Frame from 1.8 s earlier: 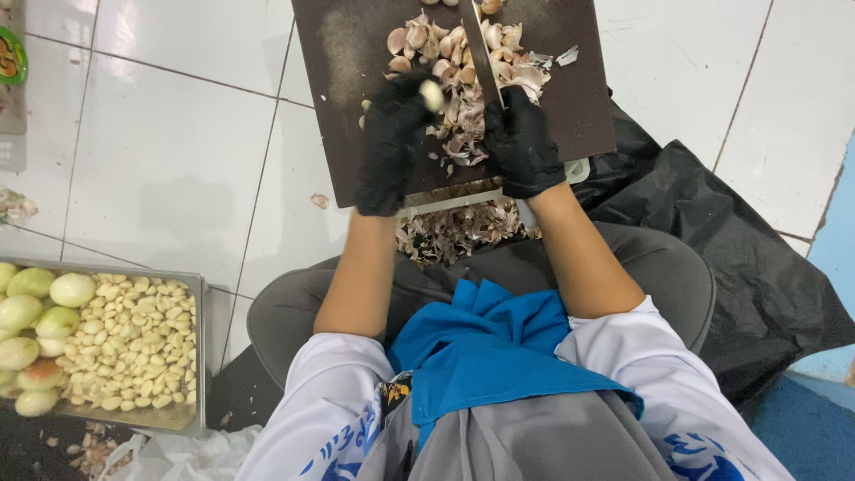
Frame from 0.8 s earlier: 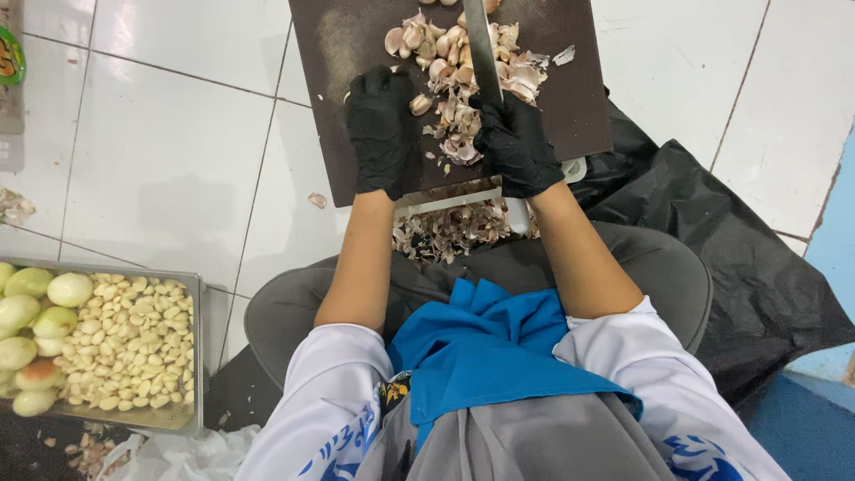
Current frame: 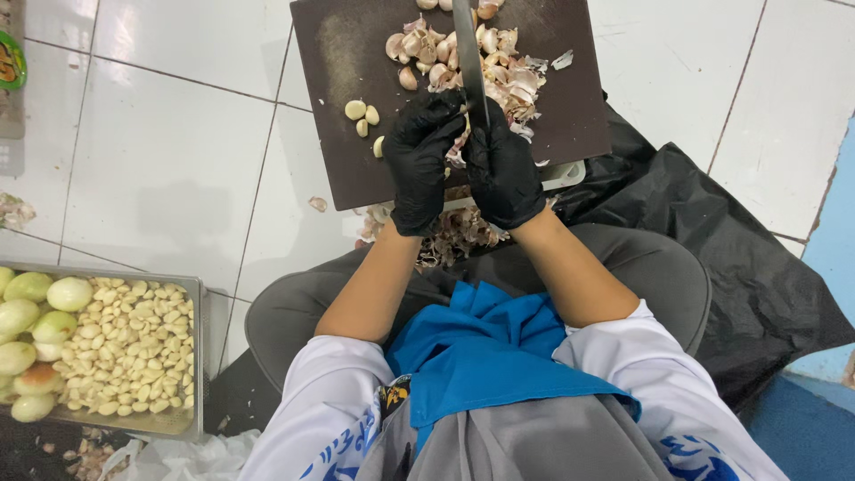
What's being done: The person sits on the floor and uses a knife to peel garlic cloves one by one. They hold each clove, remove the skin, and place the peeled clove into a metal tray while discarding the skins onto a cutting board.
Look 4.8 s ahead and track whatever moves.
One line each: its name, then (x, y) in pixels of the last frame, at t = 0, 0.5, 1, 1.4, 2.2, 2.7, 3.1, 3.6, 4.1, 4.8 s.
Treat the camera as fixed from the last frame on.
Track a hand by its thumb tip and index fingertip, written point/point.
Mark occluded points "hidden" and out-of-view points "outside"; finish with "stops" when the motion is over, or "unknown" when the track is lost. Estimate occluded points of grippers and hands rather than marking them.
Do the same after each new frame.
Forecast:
kitchen knife with white handle: (474, 91) (500, 84) (515, 73) (466, 85) (488, 85) (486, 85) (479, 91) (463, 94) (470, 88) (482, 82)
left hand: (454, 123)/(447, 102) (468, 127)/(467, 110) (459, 119)/(463, 99) (455, 117)/(454, 95) (470, 125)/(473, 101) (452, 118)/(454, 95) (457, 117)/(458, 92) (457, 121)/(454, 100) (457, 123)/(456, 97) (451, 112)/(456, 88)
right hand: (472, 133)/(474, 95) (489, 109)/(481, 103) (506, 93)/(504, 85) (473, 130)/(475, 93) (483, 117)/(481, 114) (480, 116)/(470, 108) (480, 124)/(472, 89) (474, 135)/(469, 96) (475, 130)/(474, 94) (483, 122)/(488, 87)

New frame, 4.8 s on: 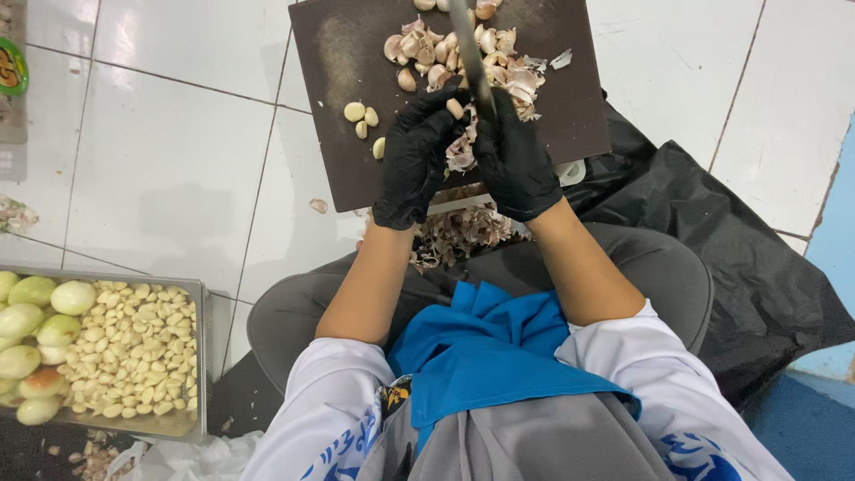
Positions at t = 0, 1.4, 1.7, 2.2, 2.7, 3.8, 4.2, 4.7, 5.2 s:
kitchen knife with white handle: (480, 83) (472, 88) (471, 90) (463, 92) (462, 89) (494, 81) (541, 72) (552, 65) (523, 70)
handful of peeled garlic cloves: (370, 131) (370, 131) (370, 131) (370, 131) (370, 131) (338, 121) (328, 118) hidden hidden
left hand: (450, 113)/(454, 88) (449, 119)/(452, 97) (451, 120)/(454, 94) (449, 117)/(450, 96) (452, 114)/(454, 94) (413, 117)/(397, 106) (321, 90)/(334, 93) (101, 165)/(101, 161) (366, 89)/(367, 39)
right hand: (482, 122)/(486, 87) (477, 133)/(477, 99) (477, 132)/(486, 93) (473, 135)/(471, 99) (472, 135)/(474, 88) (496, 112)/(499, 97) (529, 91)/(534, 79) (543, 88)/(543, 80) (516, 107)/(524, 78)

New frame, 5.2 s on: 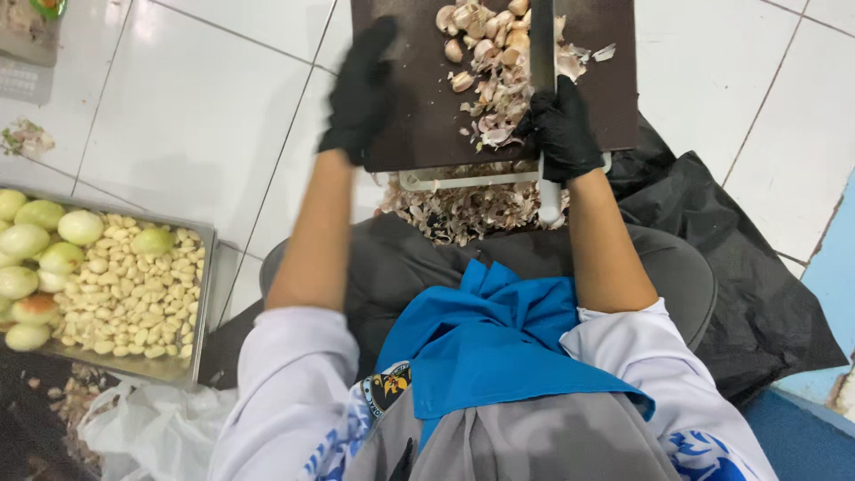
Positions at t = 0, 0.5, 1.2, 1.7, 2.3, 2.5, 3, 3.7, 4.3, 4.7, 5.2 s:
kitchen knife with white handle: (542, 69) (487, 79) (472, 99) (497, 99) (494, 94) (549, 71) (475, 90) (506, 79) (483, 94) (519, 89) (545, 82)
large garlic clove: (453, 51) (430, 79) (473, 122) (480, 128) (488, 134) (495, 144) (472, 114) (475, 118) (483, 121) (487, 123) (457, 110)
left hand: (383, 82)/(387, 32) (420, 75)/(423, 67) (473, 132)/(466, 109) (478, 145)/(485, 121) (475, 139)/(485, 113) (485, 154)/(497, 114) (468, 130)/(460, 93) (468, 128)/(469, 98) (478, 132)/(478, 105) (476, 126)/(487, 109) (445, 107)/(463, 90)
right hand: (533, 106)/(543, 77) (479, 112)/(476, 75) (489, 147)/(483, 104) (488, 140)/(487, 123) (497, 127)/(499, 128) (540, 92)/(536, 86) (486, 138)/(489, 96) (505, 119)/(508, 90) (493, 137)/(491, 108) (514, 110)/(498, 112) (540, 92)/(527, 103)

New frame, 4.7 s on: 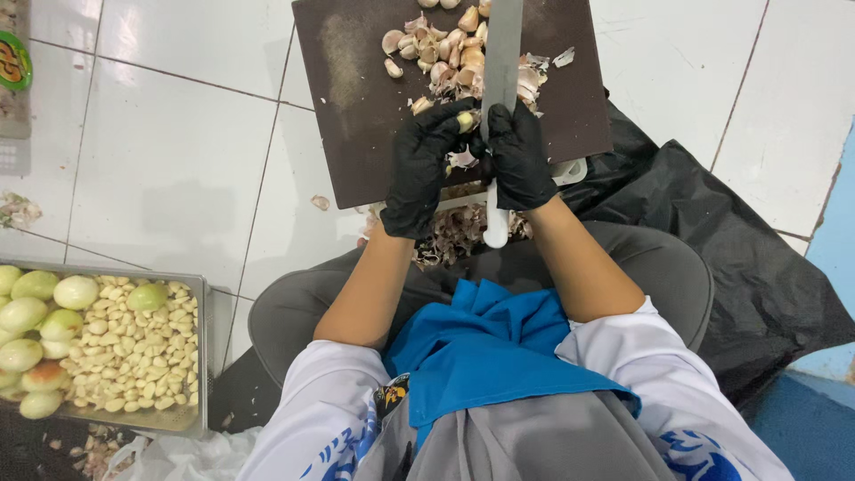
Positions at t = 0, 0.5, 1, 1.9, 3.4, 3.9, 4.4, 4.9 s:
kitchen knife with white handle: (500, 86) (526, 78) (510, 75) (505, 84) (497, 83) (500, 83) (506, 82) (463, 87)
large garlic clove: (465, 120) (437, 109) (406, 110) (355, 114) stops
slender garlic clove: (421, 106) (421, 106) (421, 106) (465, 116) (480, 120) (466, 115) (453, 110) (452, 107)
left hand: (458, 124)/(468, 107) (428, 106)/(445, 89) (406, 115)/(400, 84) (461, 127)/(460, 109) (472, 135)/(470, 109) (472, 137)/(475, 110) (460, 119)/(467, 105) (444, 115)/(447, 96)
right hand: (495, 107)/(480, 110) (522, 88)/(510, 99) (509, 95)/(521, 82) (477, 124)/(479, 125) (489, 111)/(482, 118) (490, 108)/(484, 119) (504, 104)/(492, 117) (471, 128)/(462, 106)

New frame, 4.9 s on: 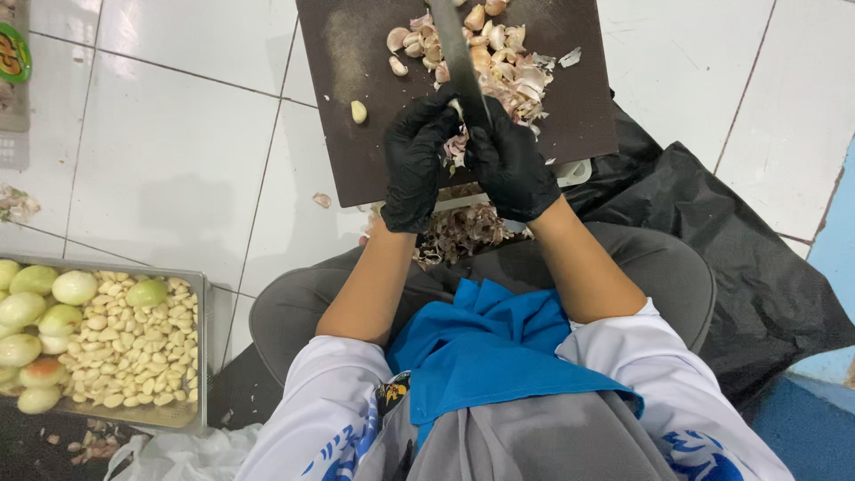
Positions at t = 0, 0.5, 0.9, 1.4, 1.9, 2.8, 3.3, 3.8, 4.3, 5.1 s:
kitchen knife with white handle: (466, 88) (462, 91) (463, 89) (506, 77) (489, 79) (469, 82) (469, 82) (478, 86) (493, 82) (463, 88)
slender garlic clove: (456, 108) (456, 113) (455, 110) (411, 123) (368, 136) stops
thin garlic clove: hidden hidden hidden hidden hidden (448, 98) (463, 106) (471, 116) (476, 116) (458, 106)
left hand: (447, 116)/(450, 97) (447, 114)/(450, 98) (451, 119)/(452, 92) (381, 115)/(387, 100) (434, 122)/(447, 84) (447, 104)/(447, 86) (456, 115)/(458, 94) (464, 122)/(467, 103) (472, 127)/(474, 103) (456, 117)/(456, 93)
right hand: (474, 129)/(464, 107) (471, 133)/(469, 95) (473, 136)/(477, 89) (504, 105)/(507, 71) (493, 115)/(487, 89) (475, 116)/(478, 79) (481, 124)/(477, 85) (481, 121)/(476, 104) (488, 113)/(481, 112) (473, 131)/(473, 93)

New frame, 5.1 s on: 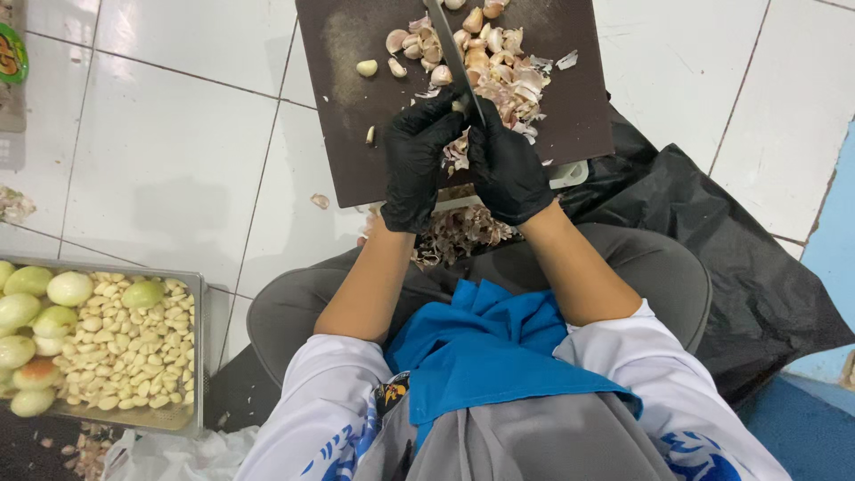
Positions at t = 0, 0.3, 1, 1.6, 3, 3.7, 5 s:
kitchen knife with white handle: (464, 88) (476, 86) (482, 82) (463, 89) (467, 90) (471, 89) (481, 91)
right hand: (473, 131)/(473, 94) (479, 127)/(479, 93) (487, 136)/(495, 79) (478, 139)/(472, 93) (474, 132)/(476, 98) (474, 134)/(471, 108) (479, 129)/(482, 108)

